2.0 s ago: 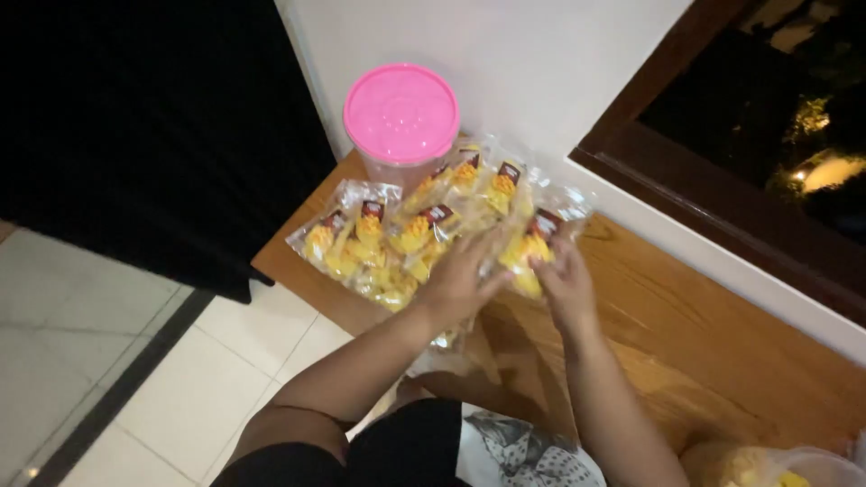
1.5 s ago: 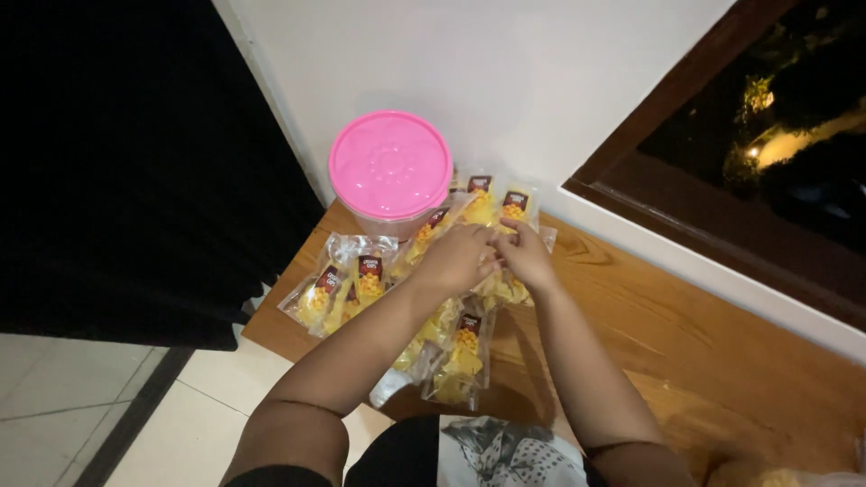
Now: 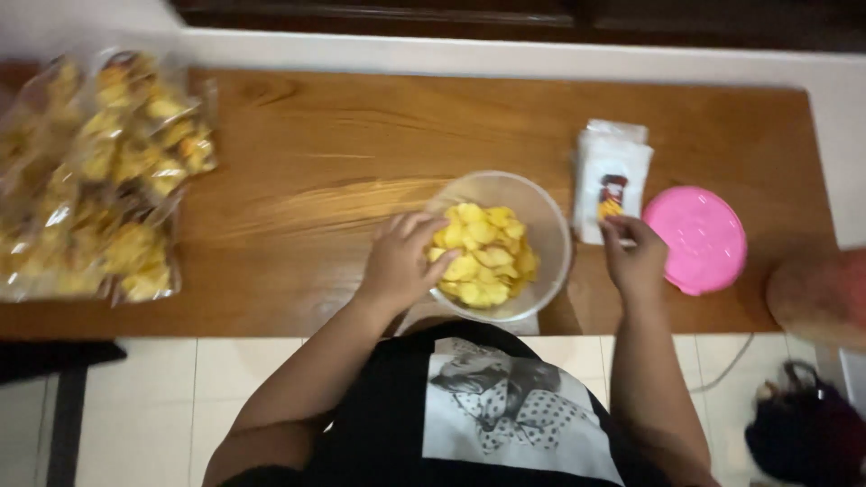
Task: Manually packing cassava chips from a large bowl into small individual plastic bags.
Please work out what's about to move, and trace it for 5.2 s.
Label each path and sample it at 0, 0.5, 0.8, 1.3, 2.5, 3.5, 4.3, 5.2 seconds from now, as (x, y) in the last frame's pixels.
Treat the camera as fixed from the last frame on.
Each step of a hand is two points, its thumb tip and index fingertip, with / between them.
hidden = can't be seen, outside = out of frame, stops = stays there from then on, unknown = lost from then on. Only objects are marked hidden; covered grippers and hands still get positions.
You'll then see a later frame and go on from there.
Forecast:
clear labelled zip bag: (612, 193) (612, 193) (612, 193) (612, 193) (606, 187) (604, 191) (503, 220) (492, 218)
left hand: (455, 256)/(448, 224) (453, 252)/(450, 232) (455, 257)/(451, 231) (485, 279)/(484, 260) (481, 278)/(484, 260) (488, 284)/(489, 266) (546, 282)/(520, 178) (511, 272)/(490, 269)
right hand: (604, 223)/(613, 217) (578, 211)/(638, 216) (574, 211)/(629, 217) (568, 214)/(627, 205) (589, 212)/(632, 212) (609, 199)/(607, 206) (497, 270)/(519, 211) (501, 286)/(501, 241)

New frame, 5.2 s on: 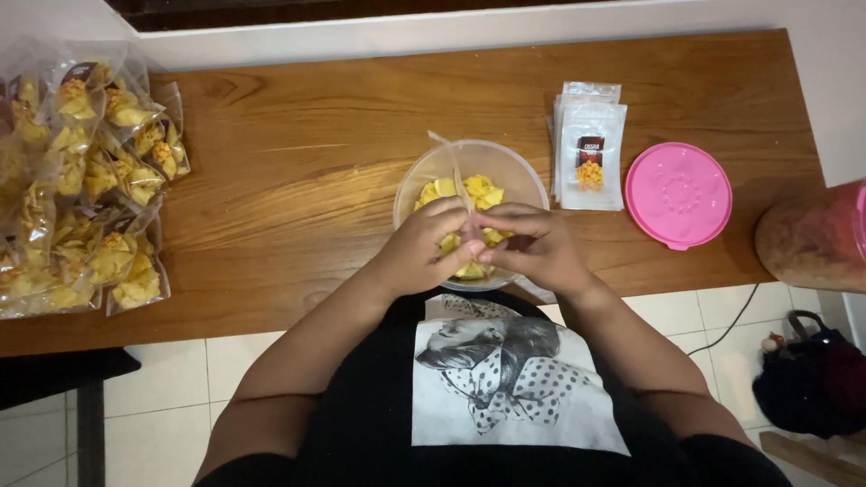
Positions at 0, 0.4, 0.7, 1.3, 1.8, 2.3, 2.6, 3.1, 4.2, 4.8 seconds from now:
clear labelled zip bag: (460, 193) (459, 186) (462, 188) (455, 202) (459, 204) (468, 211) (482, 207) (454, 217) (443, 223) (444, 230)
left hand: (484, 245)/(465, 244) (467, 226)/(454, 226) (454, 220)/(450, 214) (487, 226)/(455, 160) (449, 219)/(425, 146) (474, 243)/(448, 157) (460, 233)/(440, 207) (479, 241)/(429, 174) (469, 251)/(415, 154) (473, 258)/(429, 184)
right hand: (478, 260)/(474, 216) (467, 241)/(472, 230) (476, 230)/(487, 224) (494, 224)/(512, 203) (503, 219)/(486, 219) (496, 222)/(497, 231) (540, 223)/(528, 230) (486, 193)/(490, 194) (455, 259)/(461, 222) (486, 226)/(460, 185)

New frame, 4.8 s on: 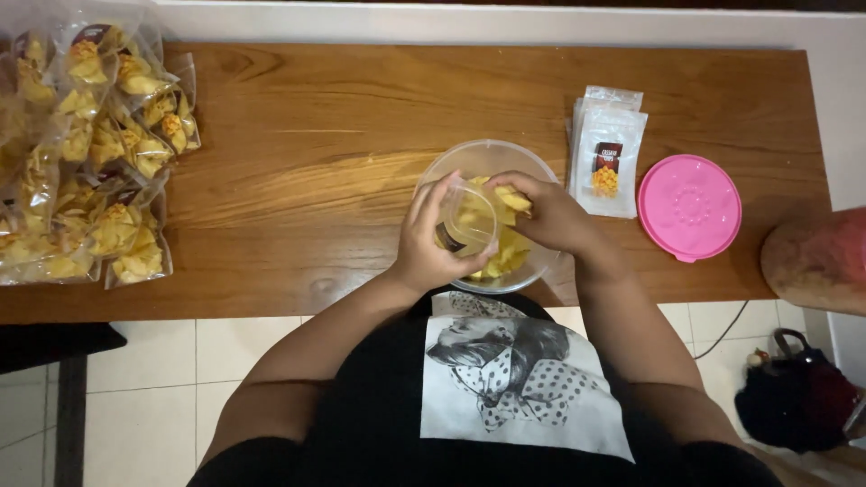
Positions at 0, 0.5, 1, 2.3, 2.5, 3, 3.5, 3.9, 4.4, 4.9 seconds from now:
handful of yellow cassava chips: (511, 199) (559, 174) (518, 199) (498, 231) hidden hidden hidden hidden hidden hidden
handful of yellow cassava chips: hidden hidden hidden hidden hidden hidden hidden (541, 184) (541, 216) hidden
right hand: (504, 220)/(481, 176) (533, 196)/(528, 159) (527, 221)/(498, 175) (519, 199)/(509, 207) (518, 212)/(506, 220) (507, 208)/(499, 189) (494, 255)/(498, 220) (534, 200)/(523, 177) (516, 213)/(513, 202) (535, 189)/(523, 171)

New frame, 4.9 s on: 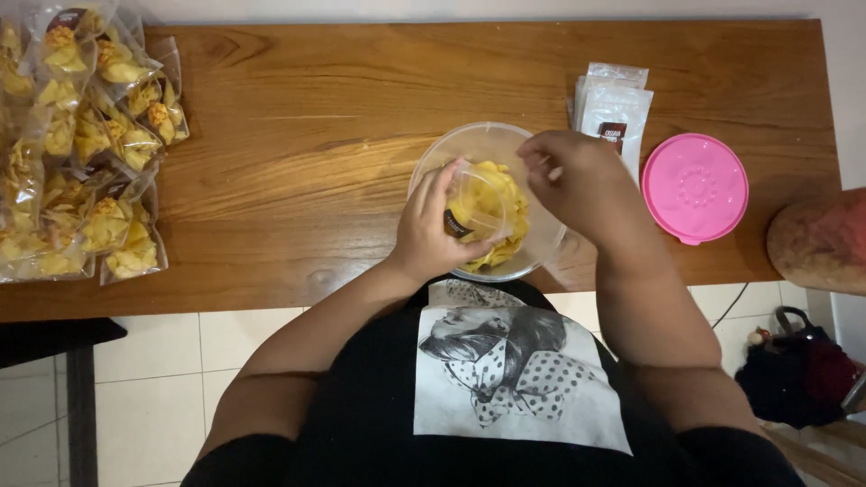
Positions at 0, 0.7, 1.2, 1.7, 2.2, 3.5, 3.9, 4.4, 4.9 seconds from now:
handful of yellow cassava chips: hidden hidden (513, 185) (513, 184) (536, 161) (495, 191) hidden hidden hidden
right hand: (536, 175)/(524, 155) (461, 227)/(452, 194) (511, 201)/(502, 185) (507, 199)/(513, 177) (529, 170)/(537, 157) (495, 203)/(501, 191) (527, 180)/(505, 151) (487, 260)/(494, 219) (505, 240)/(506, 206)

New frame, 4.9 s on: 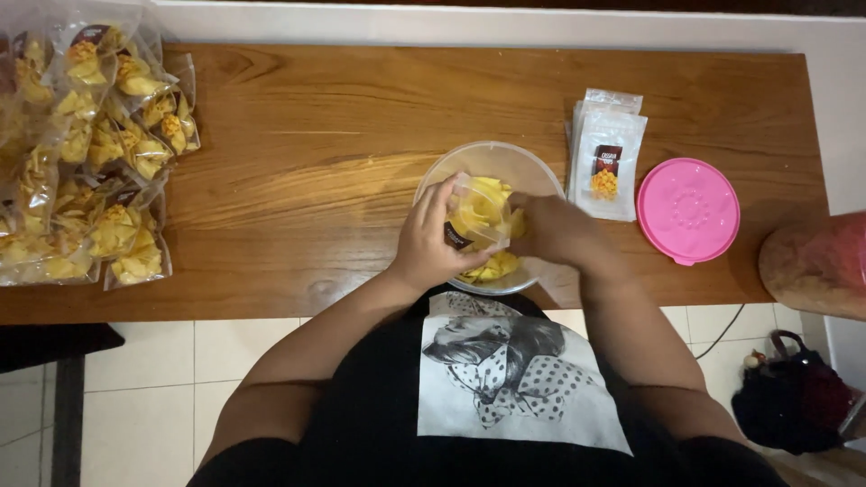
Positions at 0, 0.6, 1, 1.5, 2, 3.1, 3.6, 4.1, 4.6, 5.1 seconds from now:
clear labelled zip bag: (476, 216) (473, 219) (473, 218) (462, 219) (494, 225) (498, 240) (508, 233) (505, 224) (481, 192) (174, 159)
handful of yellow cassava chips: (516, 221) (527, 181) (527, 183) (556, 179) hidden hidden hidden hidden hidden hidden
left hand: (495, 246)/(457, 173) (497, 245)/(456, 176) (500, 246)/(460, 174) (498, 244)/(448, 178) (529, 261)/(495, 163) (510, 192)/(519, 187) (524, 198)/(522, 193) (495, 169)/(514, 173) (430, 251)/(431, 190) (118, 182)/(121, 183)
right hand: (505, 256)/(506, 222) (504, 207)/(519, 165) (505, 209)/(519, 167) (538, 195)/(547, 154) (528, 216)/(520, 209) (513, 236)/(505, 215) (528, 192)/(532, 189) (537, 181)/(579, 200) (537, 196)/(551, 122) (178, 172)/(198, 137)

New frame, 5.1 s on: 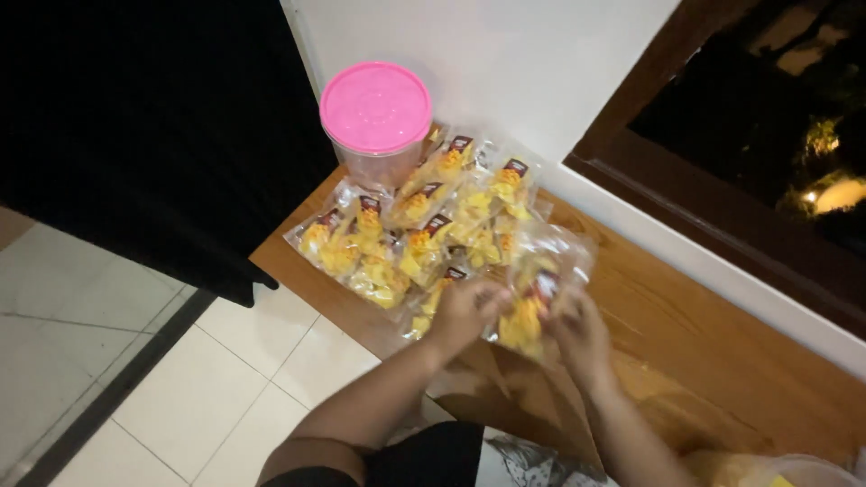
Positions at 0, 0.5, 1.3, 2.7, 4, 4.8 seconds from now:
clear labelled zip bag: (539, 292) (488, 186) (510, 207) stops
left hand: (514, 296)/(508, 294) (461, 218)/(463, 206) outside outside outside outside
right hand: (538, 304)/(560, 285) (501, 189)/(520, 184) outside outside outside outside

